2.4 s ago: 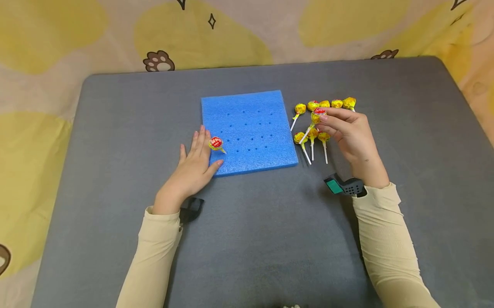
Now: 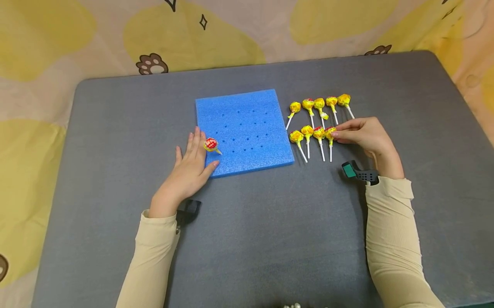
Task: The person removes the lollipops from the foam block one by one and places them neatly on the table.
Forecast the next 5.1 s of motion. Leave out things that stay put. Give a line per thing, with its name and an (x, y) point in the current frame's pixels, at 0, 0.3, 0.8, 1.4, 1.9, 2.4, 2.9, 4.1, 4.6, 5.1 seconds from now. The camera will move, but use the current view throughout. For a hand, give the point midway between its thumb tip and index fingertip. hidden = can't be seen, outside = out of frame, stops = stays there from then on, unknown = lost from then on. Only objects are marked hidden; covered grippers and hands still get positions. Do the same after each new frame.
yellow wrapped lollipop: (212, 146) (212, 146) (212, 146) (212, 146) (212, 146) (212, 146) (212, 147) (221, 140) (224, 139) (232, 132)
right hand: (329, 132) (331, 133) (330, 132) (282, 118) (249, 121) (223, 135) (210, 141) (217, 138) (221, 136) (230, 129)

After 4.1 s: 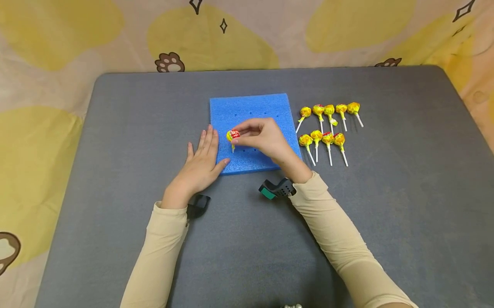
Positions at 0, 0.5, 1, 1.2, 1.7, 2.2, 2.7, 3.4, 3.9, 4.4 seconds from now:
yellow wrapped lollipop: (233, 139) (235, 137) (243, 131) (249, 132) (278, 134) (312, 129) (336, 126) (356, 132) (351, 139) (350, 138)
right hand: (230, 136) (233, 134) (243, 128) (249, 129) (279, 131) (316, 124) (339, 120) (356, 126) (351, 132) (348, 134)

